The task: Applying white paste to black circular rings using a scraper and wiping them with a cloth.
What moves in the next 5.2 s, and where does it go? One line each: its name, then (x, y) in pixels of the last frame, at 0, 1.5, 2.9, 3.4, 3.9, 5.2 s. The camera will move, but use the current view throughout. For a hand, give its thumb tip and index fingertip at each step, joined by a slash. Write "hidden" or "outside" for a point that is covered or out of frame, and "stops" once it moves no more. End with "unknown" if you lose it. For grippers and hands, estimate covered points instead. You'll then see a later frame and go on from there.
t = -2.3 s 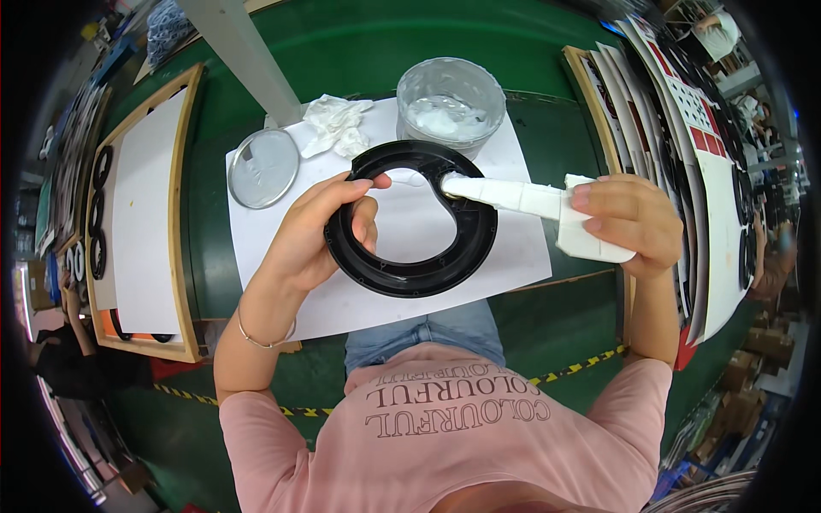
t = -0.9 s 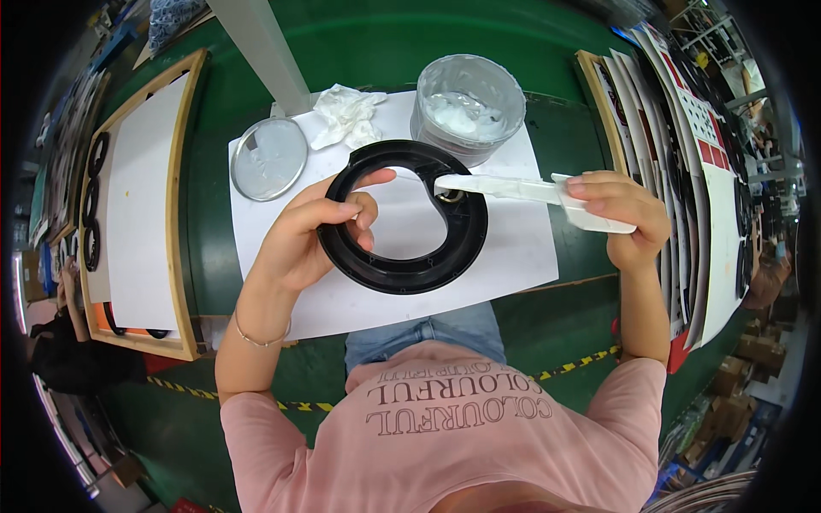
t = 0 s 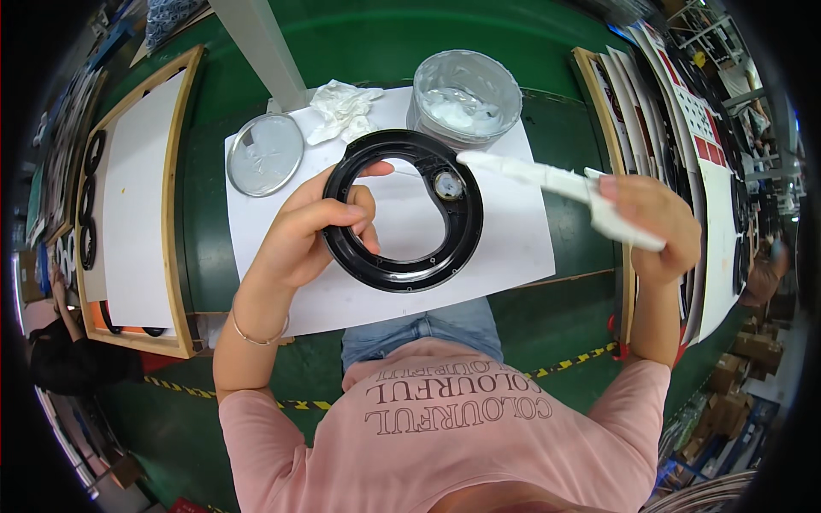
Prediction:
black plastic ring: (402, 210) (355, 183) (398, 177) stops
white plastic scraper: (571, 189) (560, 124) (553, 185) (544, 179) (538, 188) (544, 186)
left hand: (352, 210)/(387, 170) (316, 171)/(325, 141) (367, 172)/(380, 137) (368, 174)/(380, 137) (380, 185)/(381, 144) (378, 193)/(374, 148)
right hand: (622, 221)/(618, 208) (580, 150)/(584, 129) (605, 204)/(609, 194) (592, 198)/(596, 191) (572, 208)/(578, 186) (577, 209)/(588, 181)

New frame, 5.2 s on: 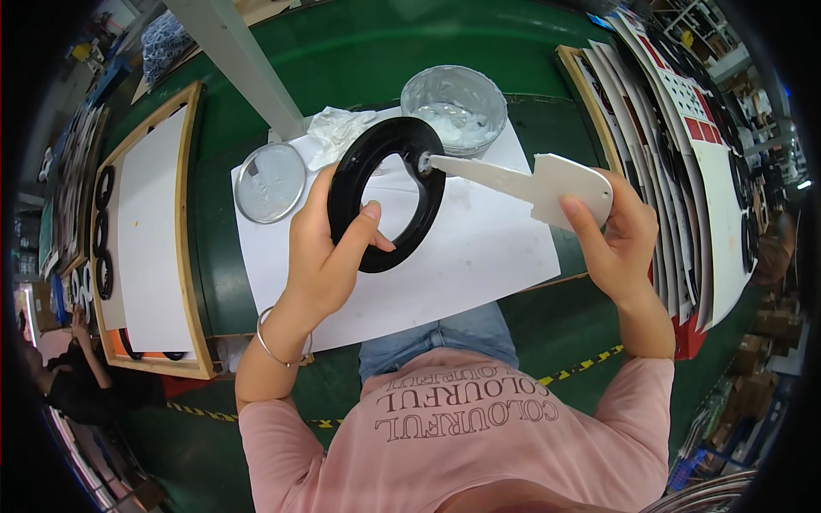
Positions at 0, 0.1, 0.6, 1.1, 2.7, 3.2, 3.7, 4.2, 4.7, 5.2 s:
black plastic ring: (386, 195) (384, 193) (388, 197) (381, 196) (376, 191) (372, 192) (355, 201) (355, 216) (357, 213) (383, 203)
white plastic scraper: (532, 186) (536, 187) (533, 181) (511, 196) (512, 195) (500, 184) (531, 170) (534, 100) (507, 93) (540, 135)
left hand: (374, 209)/(367, 168) (370, 208)/(364, 167) (374, 208)/(367, 167) (365, 206)/(363, 167) (365, 208)/(355, 164) (354, 208)/(348, 168) (320, 202)/(329, 170) (316, 208)/(331, 182) (313, 201)/(335, 181) (328, 170)/(366, 166)
right hand: (567, 205)/(575, 176) (569, 206)/(578, 175) (570, 196)/(577, 171) (572, 211)/(558, 203) (556, 217)/(554, 201) (534, 196)/(521, 177) (568, 199)/(555, 187) (556, 89)/(548, 52) (523, 68)/(508, 46) (596, 157)/(596, 125)

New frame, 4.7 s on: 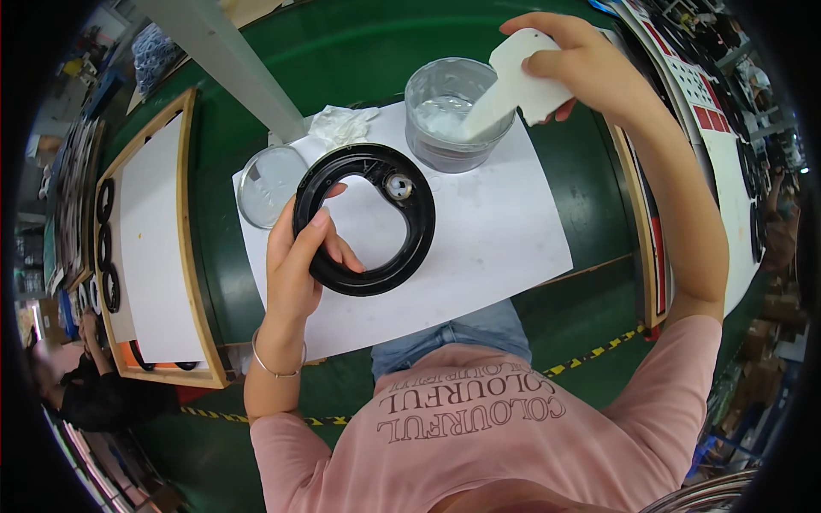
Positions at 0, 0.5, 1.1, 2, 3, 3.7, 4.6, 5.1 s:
black plastic ring: (364, 219) (391, 207) (412, 209) (367, 211) (394, 218) (392, 212) (385, 207) (360, 221)
white plastic scraper: (516, 87) (554, 134) (553, 208) (534, 168) (537, 221) (532, 201) (516, 190) (527, 159)
left hand: (319, 210)/(340, 187) (331, 176)/(371, 169) (353, 165)/(401, 169) (317, 190)/(346, 175) (341, 189)/(376, 174) (369, 204)/(378, 178) (372, 204)/(369, 174) (312, 204)/(336, 183)
right hand: (532, 61)/(513, 38) (611, 156)/(613, 124) (598, 224)/(603, 228) (573, 193)/(557, 185) (579, 234)/(578, 240) (571, 228)/(569, 201) (551, 192)/(540, 166) (568, 191)/(550, 174)

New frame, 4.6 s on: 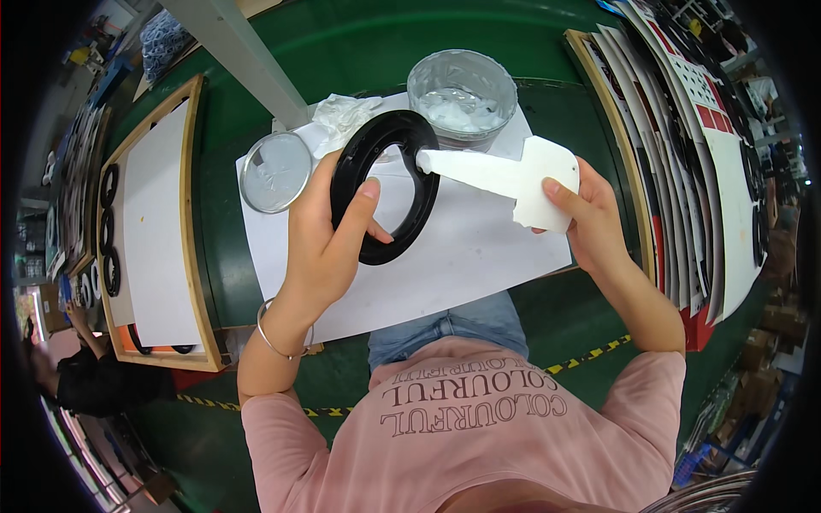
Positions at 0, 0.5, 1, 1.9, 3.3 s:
black plastic ring: (385, 187) (360, 202) (380, 199) (392, 199) (345, 212)
white plastic scraper: (516, 178) (527, 149) (567, 176) (538, 197) (549, 180)
left hand: (372, 183)/(371, 156) (313, 182)/(338, 164) (340, 185)/(361, 163) (356, 190)/(370, 166) (286, 197)/(320, 177)
right hand: (550, 180)/(540, 156) (567, 181)/(550, 163) (631, 200)/(629, 184) (581, 215)/(583, 203) (580, 210)/(568, 191)

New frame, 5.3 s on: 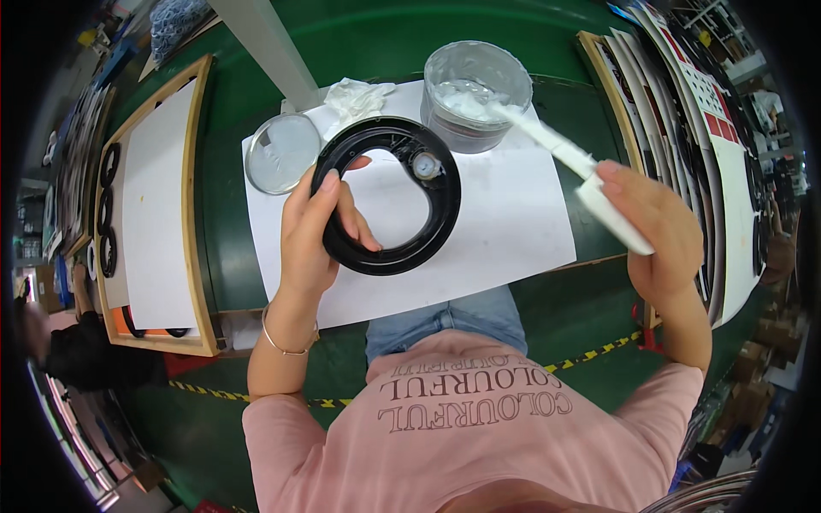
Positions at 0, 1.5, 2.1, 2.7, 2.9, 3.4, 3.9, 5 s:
black plastic ring: (385, 195) (400, 189) (407, 188) (403, 184) (406, 185) (406, 186) (400, 185) (386, 199)
white plastic scraper: (580, 169) (561, 176) (549, 178) (553, 178) (554, 175) (542, 175) (542, 186) (560, 158)
left hand: (325, 173)/(362, 160) (354, 171)/(381, 154) (380, 178)/(393, 159) (371, 173)/(387, 152) (375, 173)/(388, 154) (382, 174)/(394, 156) (367, 171)/(384, 154) (324, 166)/(364, 161)
right hand: (627, 213)/(612, 185) (601, 187)/(597, 163) (585, 195)/(583, 174) (589, 198)/(593, 170) (588, 193)/(591, 169) (585, 192)/(579, 166) (605, 210)/(576, 190) (606, 185)/(595, 168)

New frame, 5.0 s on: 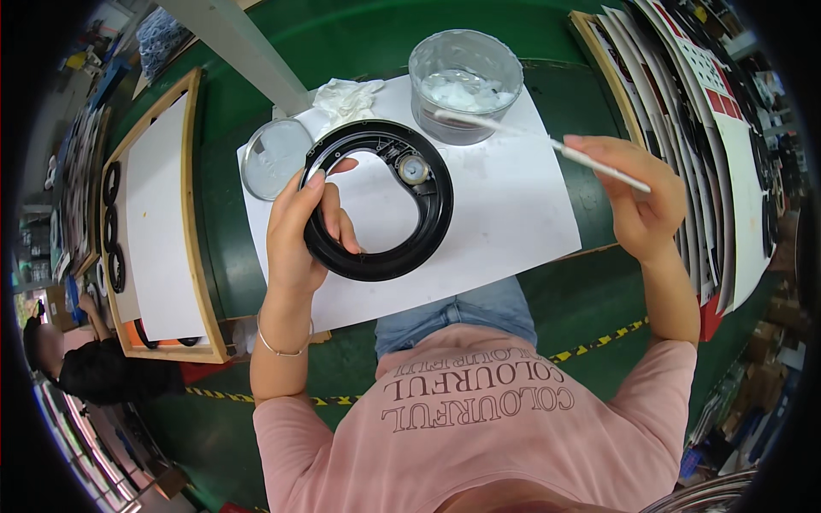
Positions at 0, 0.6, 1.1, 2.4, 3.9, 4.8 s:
black plastic ring: (376, 200) (378, 204) (385, 205) (394, 189) (387, 189) (397, 191)
white plastic scraper: (552, 145) (522, 208) (535, 210) (572, 152) (535, 182) (556, 197)
left hand: (310, 173)/(351, 163) (310, 168)/(356, 160) (321, 167)/(367, 161) (344, 169)/(370, 153) (338, 168)/(363, 153) (347, 171)/(372, 155)
right hand: (603, 171)/(589, 154) (568, 236)/(561, 233) (581, 237)/(572, 234) (613, 182)/(606, 164) (592, 200)/(579, 186) (598, 216)/(590, 199)

